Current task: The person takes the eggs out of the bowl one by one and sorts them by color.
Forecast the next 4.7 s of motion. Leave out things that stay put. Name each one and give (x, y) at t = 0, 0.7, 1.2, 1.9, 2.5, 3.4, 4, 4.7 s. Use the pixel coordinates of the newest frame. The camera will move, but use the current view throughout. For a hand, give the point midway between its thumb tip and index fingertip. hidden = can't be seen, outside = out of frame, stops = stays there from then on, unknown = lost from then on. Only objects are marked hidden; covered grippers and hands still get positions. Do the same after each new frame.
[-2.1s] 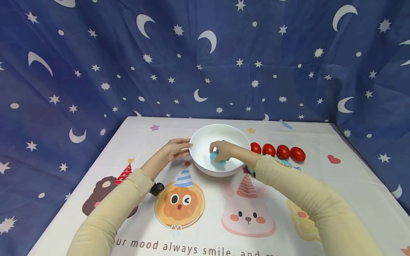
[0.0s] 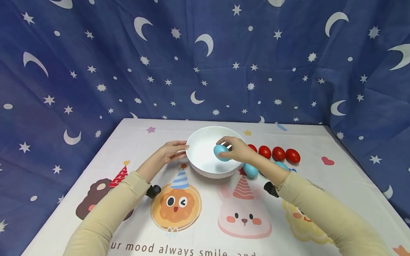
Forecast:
light blue egg: (222, 152) (236, 151) (248, 150) (267, 150) (284, 155) (298, 163) (299, 166) (297, 171)
right hand: (217, 150) (232, 148) (243, 147) (263, 146) (279, 151) (293, 159) (293, 163) (292, 168)

